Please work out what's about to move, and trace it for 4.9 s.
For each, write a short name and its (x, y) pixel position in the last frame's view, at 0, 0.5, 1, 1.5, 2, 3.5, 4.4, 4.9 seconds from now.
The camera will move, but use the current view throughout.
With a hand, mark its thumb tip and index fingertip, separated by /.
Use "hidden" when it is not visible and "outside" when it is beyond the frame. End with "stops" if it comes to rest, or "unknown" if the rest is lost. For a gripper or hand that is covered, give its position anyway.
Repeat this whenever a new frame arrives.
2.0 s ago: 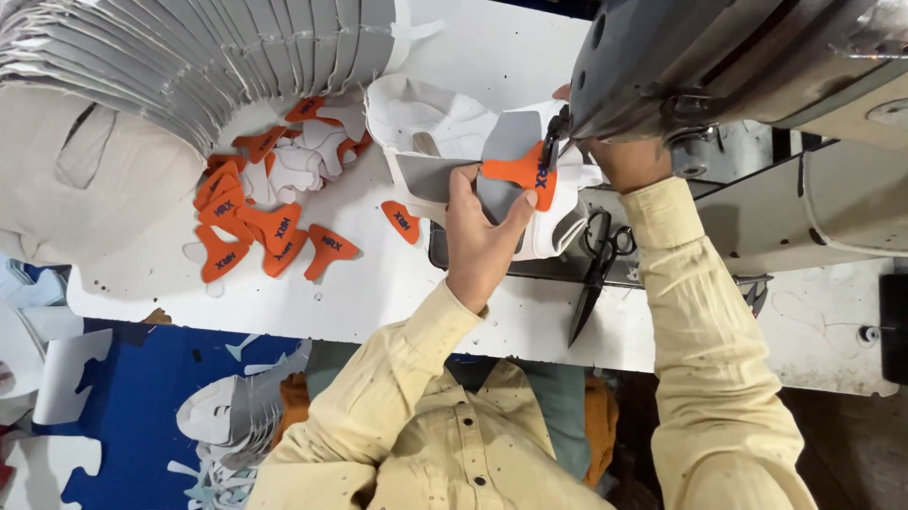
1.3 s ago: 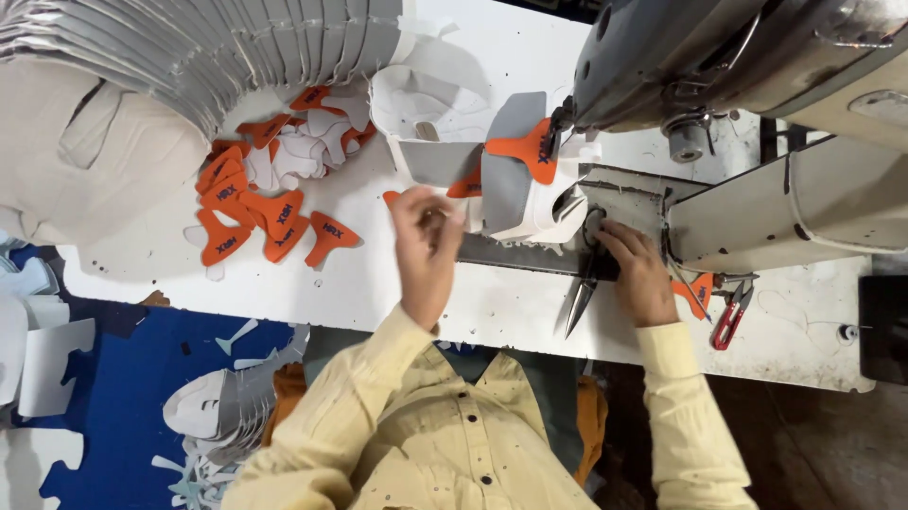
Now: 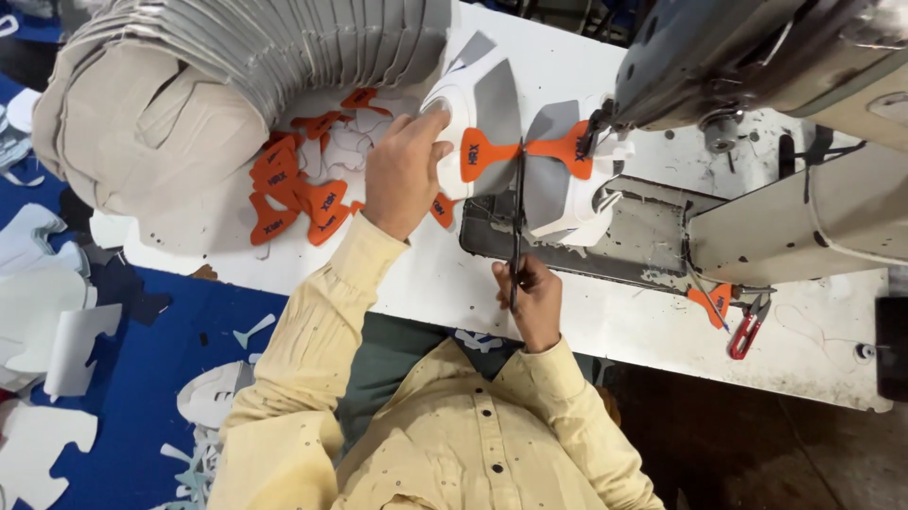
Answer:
grey and white shoe upper with orange HRX patch: (474, 119) (487, 100) (472, 111) hidden hidden hidden hidden hidden
black scissors: (516, 234) (514, 233) (512, 227) (499, 249) stops
left hand: (446, 144)/(447, 117) (454, 141)/(467, 126) (436, 143)/(439, 128) (518, 139)/(517, 140) (575, 142)/(577, 138) (498, 139)/(497, 128) (546, 217)/(563, 172) (567, 230)/(575, 171)
right hand: (498, 265)/(506, 282) (493, 267)/(499, 283) (492, 263)/(491, 277) (576, 262)/(585, 241) (573, 229)/(581, 200) (616, 198)/(613, 166) (628, 184)/(608, 157) (637, 155)/(608, 139)

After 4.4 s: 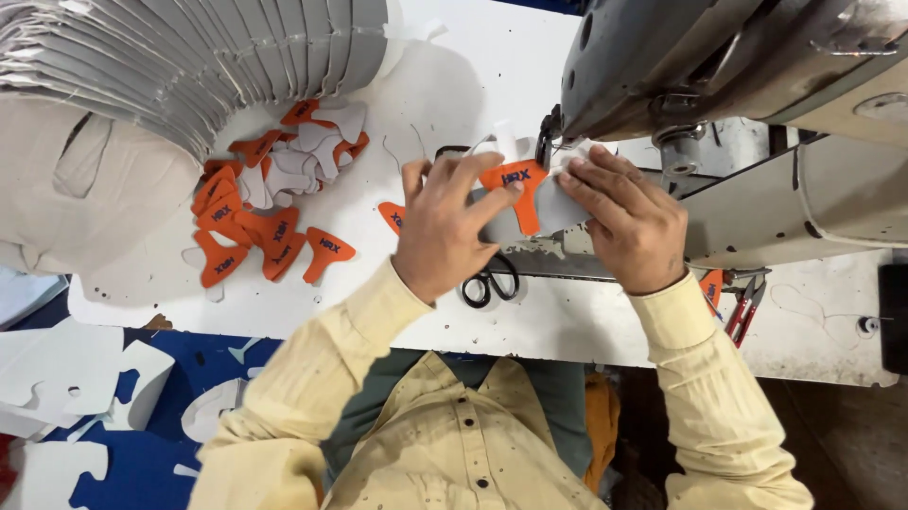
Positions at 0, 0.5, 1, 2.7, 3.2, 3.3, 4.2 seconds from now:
grey and white shoe upper with orange HRX patch: (536, 193) (539, 192) (543, 174) (544, 131) stops
plain grey and white shoe upper: (91, 178) (91, 178) (91, 178) (91, 178) (48, 235) (43, 259) (466, 259)
left hand: (505, 240)/(515, 195) (530, 250)/(528, 192) (538, 231)/(536, 172) (215, 212)/(149, 215) outside outside (508, 308)/(491, 265)
right hand: (591, 196)/(563, 171) (600, 158)/(565, 146) (618, 141)/(575, 135) unknown

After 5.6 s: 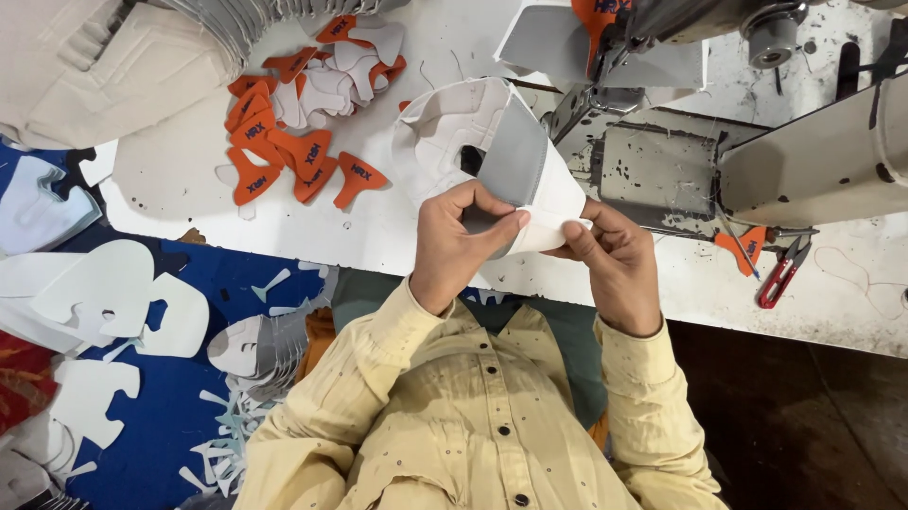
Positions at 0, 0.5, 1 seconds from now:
plain grey and white shoe upper: (490, 163) (485, 163) (507, 173)
left hand: (525, 216)/(505, 220) (525, 216)/(483, 191) (493, 202)/(462, 178)
right hand: (570, 223)/(557, 206) (572, 224)/(555, 208) (576, 226)/(580, 209)

